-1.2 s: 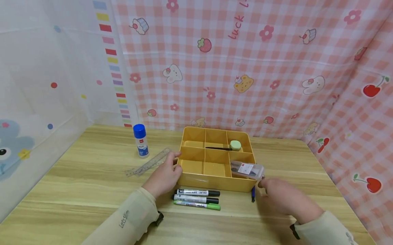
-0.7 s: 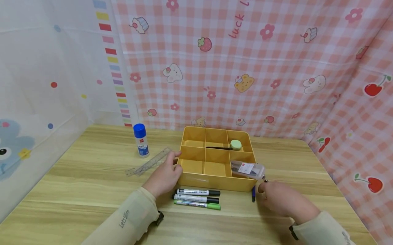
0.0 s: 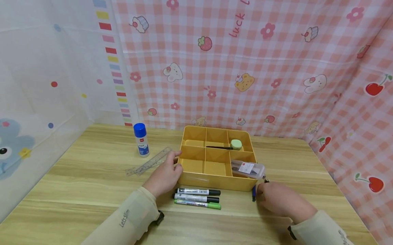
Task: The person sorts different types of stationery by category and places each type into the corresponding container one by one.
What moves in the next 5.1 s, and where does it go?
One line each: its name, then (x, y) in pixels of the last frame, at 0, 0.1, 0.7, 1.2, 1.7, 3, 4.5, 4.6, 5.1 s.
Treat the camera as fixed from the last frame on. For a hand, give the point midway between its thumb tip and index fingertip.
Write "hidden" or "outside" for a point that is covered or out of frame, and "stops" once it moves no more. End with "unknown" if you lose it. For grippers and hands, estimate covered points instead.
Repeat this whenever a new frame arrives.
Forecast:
right hand: (255, 196) (256, 195) (254, 195) (253, 195) (253, 196) (249, 191) (254, 194) (253, 194) (249, 195)

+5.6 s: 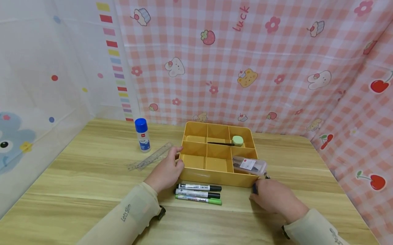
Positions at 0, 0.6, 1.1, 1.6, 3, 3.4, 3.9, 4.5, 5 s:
blue pen: (255, 188) (255, 187) (259, 182) (263, 178) (249, 141) (227, 138) (220, 141) stops

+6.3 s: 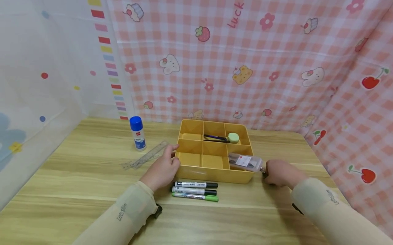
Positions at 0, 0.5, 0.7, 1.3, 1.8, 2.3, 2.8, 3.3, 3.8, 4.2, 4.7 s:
black gel pen with clear barrel: (264, 173) (263, 173) (263, 172) (261, 156) (256, 145) (244, 131) (236, 129) (232, 130) (229, 130) (224, 132) (220, 136)
right hand: (264, 176) (265, 175) (265, 174) (266, 167) (264, 148) (251, 136) (243, 133) (240, 134) (235, 134) (231, 135) (228, 136)

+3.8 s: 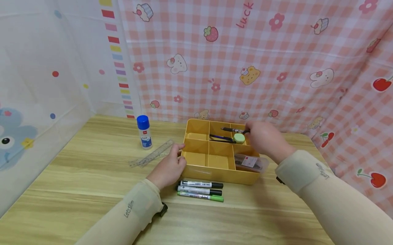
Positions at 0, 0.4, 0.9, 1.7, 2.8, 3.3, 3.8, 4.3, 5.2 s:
black gel pen with clear barrel: (236, 131) (231, 133) (226, 137) (223, 140) stops
right hand: (242, 134) (237, 135) (234, 136) (230, 141) (227, 140) (230, 141) (229, 143) (260, 142) (263, 151)

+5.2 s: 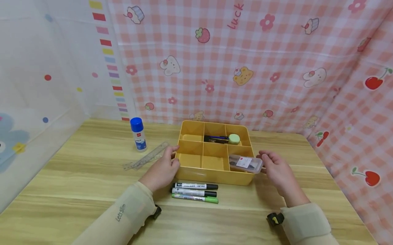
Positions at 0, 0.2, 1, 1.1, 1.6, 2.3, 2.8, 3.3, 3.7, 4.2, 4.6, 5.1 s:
green-capped marker: (195, 198) (195, 198) (195, 198) (195, 198) (195, 198) (195, 198) (196, 197) (198, 200) (203, 184) (202, 163) (204, 166) (210, 166)
left hand: (179, 151) (179, 151) (180, 150) (180, 150) (173, 171) (179, 195) (180, 195) (180, 197) (184, 186) (187, 168) (193, 168) (200, 167)
right hand: (257, 151) (257, 153) (249, 161) stops

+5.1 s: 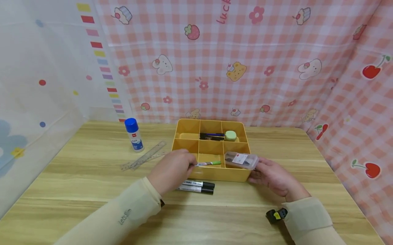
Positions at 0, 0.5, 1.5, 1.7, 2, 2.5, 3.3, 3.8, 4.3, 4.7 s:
left hand: (195, 165) (199, 164) (200, 164) (200, 164) (200, 163) (191, 164) (182, 178) (179, 185) (178, 186) (177, 188)

